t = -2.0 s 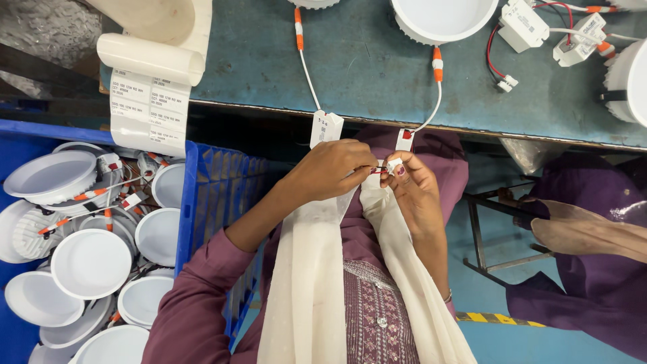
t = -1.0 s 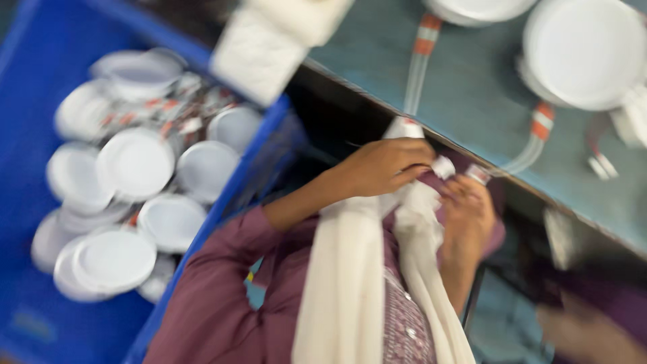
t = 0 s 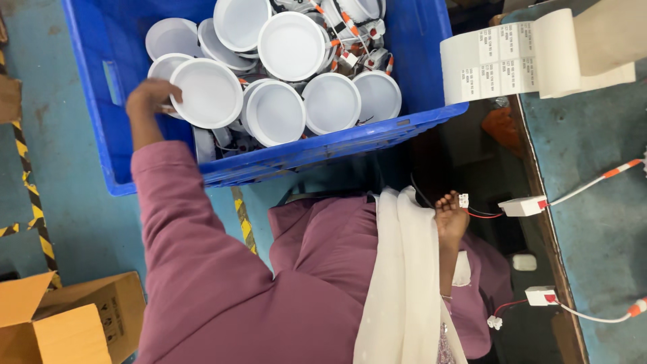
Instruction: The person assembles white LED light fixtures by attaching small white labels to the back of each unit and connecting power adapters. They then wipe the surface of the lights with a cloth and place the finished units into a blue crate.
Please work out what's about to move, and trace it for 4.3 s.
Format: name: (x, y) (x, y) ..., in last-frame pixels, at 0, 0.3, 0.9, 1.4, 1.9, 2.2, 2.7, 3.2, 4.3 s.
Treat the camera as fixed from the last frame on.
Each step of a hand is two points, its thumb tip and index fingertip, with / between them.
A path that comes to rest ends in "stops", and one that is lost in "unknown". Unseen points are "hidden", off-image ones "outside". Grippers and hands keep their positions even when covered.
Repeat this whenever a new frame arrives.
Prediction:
round white LED downlight with driver: (206, 93) (191, 36) (320, 121) outside outside outside outside outside outside
left hand: (185, 98)/(182, 91) (150, 34)/(141, 29) unknown
right hand: (453, 195)/(454, 193) (450, 197)/(454, 195) (486, 237)/(523, 222) (505, 256)/(550, 258) (576, 338)/(568, 319) (582, 334)/(577, 310) (589, 325)/(590, 306) (555, 315)/(568, 309) outside

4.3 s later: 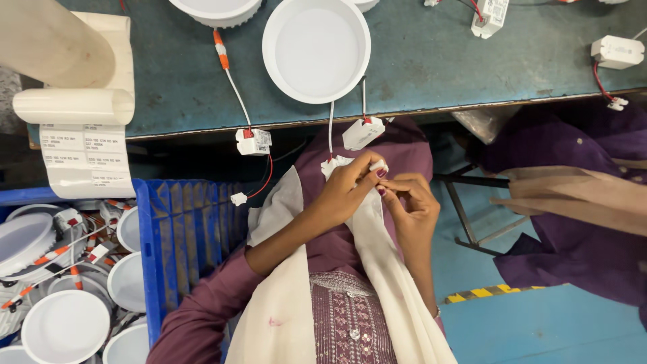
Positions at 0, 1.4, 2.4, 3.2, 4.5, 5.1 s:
left hand: (379, 176)/(382, 173) (370, 169)/(369, 165) (367, 183)/(372, 183) (373, 183)/(376, 186) (323, 156)/(327, 158) (177, 89)/(168, 115)
right hand: (382, 190)/(384, 183) (404, 173)/(399, 170) (397, 187)/(395, 173) (392, 191)/(389, 179) (382, 188)/(379, 183) (295, 154)/(290, 152)

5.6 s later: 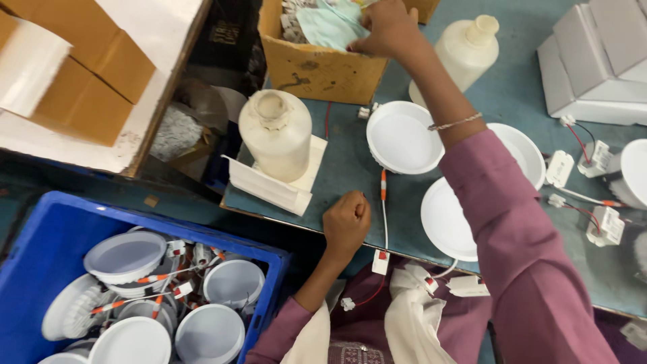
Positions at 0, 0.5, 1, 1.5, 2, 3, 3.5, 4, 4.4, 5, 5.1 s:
mint green cloth: (332, 24) (458, 52) (572, 288) (544, 323) (464, 295) (459, 296) (466, 267) (518, 280) (519, 244) (522, 231) (525, 232)
small translucent plastic bottle: (460, 56) (460, 56) (460, 56) (460, 56) (460, 56) (460, 56) (460, 56) (483, 53) (506, 50) (611, 139) (616, 141)
left hand: (365, 196)/(356, 210) (363, 197)/(353, 215) (560, 307)/(570, 295) (553, 343)/(551, 316) (456, 265)/(462, 264) (449, 298)/(444, 265) (310, 155)/(229, 141) unknown
right hand: (353, 49)/(369, 33) (527, 25)/(515, 17) outside (573, 351)/(575, 347) (506, 309)/(507, 297) (480, 294)/(475, 277) (501, 279)/(485, 251) (556, 298)/(536, 262) (555, 258)/(534, 233) (569, 238)/(546, 216) (571, 238)/(550, 216)

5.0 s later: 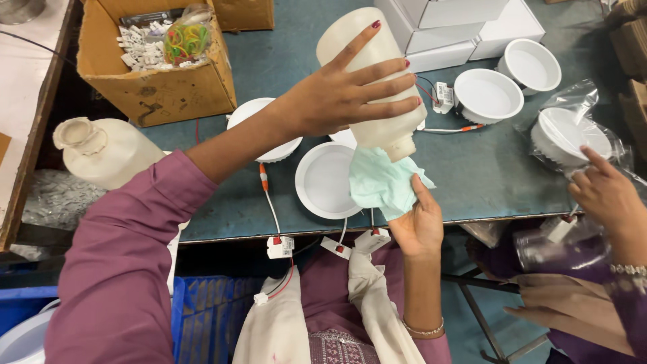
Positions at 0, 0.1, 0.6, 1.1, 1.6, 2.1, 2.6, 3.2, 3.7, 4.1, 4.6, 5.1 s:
round white LED downlight with driver: (329, 180) (329, 180) (329, 180) (329, 180) (329, 180) (350, 187) (349, 188) (348, 190) (356, 190) (353, 186) (353, 192) (350, 192)
mint green cloth: (385, 182) (387, 182) (387, 176) (386, 149) (344, 171) (337, 200) (342, 215) (377, 185) (336, 216) (327, 162) (337, 154) (382, 182)
small translucent plastic bottle: (371, 81) (372, 82) (362, 77) (330, 59) (300, 60) stops
left hand: (365, 101)/(416, 101) (366, 99)/(416, 107) (354, 101)/(403, 94) (335, 86)/(315, 25) (308, 114)/(289, 91) (320, 159)/(337, 159) (317, 164)/(331, 158) (321, 166)/(334, 163) (314, 167)/(334, 165) (306, 166)/(325, 157) (320, 171)/(329, 158) (325, 171)/(333, 165)
right hand: (418, 177)/(400, 163) (420, 176)/(403, 163) (420, 174)/(402, 159) (416, 153)/(402, 138) (342, 208)/(335, 171) (331, 224)/(331, 214) (342, 225)/(347, 212) (388, 222)/(376, 191) (341, 237)/(335, 214) (323, 197)/(316, 172) (344, 193)/(340, 159) (374, 214)/(390, 181)

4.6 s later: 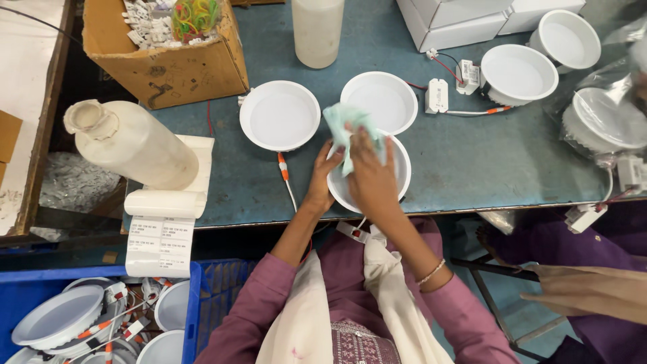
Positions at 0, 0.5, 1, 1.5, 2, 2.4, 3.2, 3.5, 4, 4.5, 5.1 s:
round white LED downlight with driver: (369, 172) (365, 169) (375, 174) (377, 165) (378, 165) (371, 169) (379, 177) stops
mint green cloth: (352, 132) (398, 161) (333, 186) (352, 177) (365, 149) (393, 197) (347, 189) (350, 167) (383, 167) (371, 156) (387, 159)
left hand: (333, 150)/(343, 137) (339, 150)/(347, 144) (323, 149)/(345, 146) (345, 154)/(353, 144) (343, 148)/(356, 146) (348, 148)/(358, 148) (341, 142)/(352, 157) (328, 150)/(351, 147) (352, 157)/(359, 148) stops
right hand: (359, 173)/(354, 137) (390, 194)/(408, 160) (347, 227)/(339, 187) (348, 205)/(351, 188) (353, 180)/(359, 153) (408, 231)/(390, 193) (338, 214)/(345, 180) (336, 183)/(343, 148) (396, 185)/(411, 145) (382, 162)/(392, 127) (394, 167)/(406, 132)

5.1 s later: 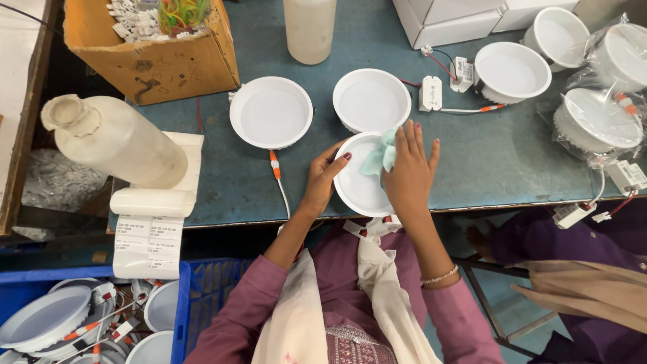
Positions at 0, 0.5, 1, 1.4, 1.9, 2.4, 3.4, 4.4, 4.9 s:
round white LED downlight with driver: (374, 174) (374, 176) (383, 176) (388, 175) (385, 181) (386, 180) (500, 157) (435, 146) (435, 146)
round white LED downlight with driver: (372, 100) (372, 100) (372, 100) (372, 100) (372, 100) (372, 100) (348, 103) (349, 159) (349, 158)
mint green cloth: (381, 156) (369, 152) (400, 184) (404, 202) (350, 210) (382, 223) (501, 202) (345, 153) (343, 147)
left hand: (347, 156)/(354, 141) (350, 157)/(356, 141) (356, 158)/(361, 144) (359, 157)/(366, 145) (346, 154)/(360, 154) (351, 148)/(363, 142) (319, 115)/(326, 107) (310, 147)/(316, 137) (311, 150)/(318, 134)
right hand: (388, 164)/(401, 128) (385, 159)/(381, 119) (414, 184)/(433, 151) (415, 204)/(417, 179) (360, 215)/(361, 190) (397, 229)/(378, 203) (497, 200)/(505, 183) (323, 182)/(332, 147) (325, 175)/(325, 144)

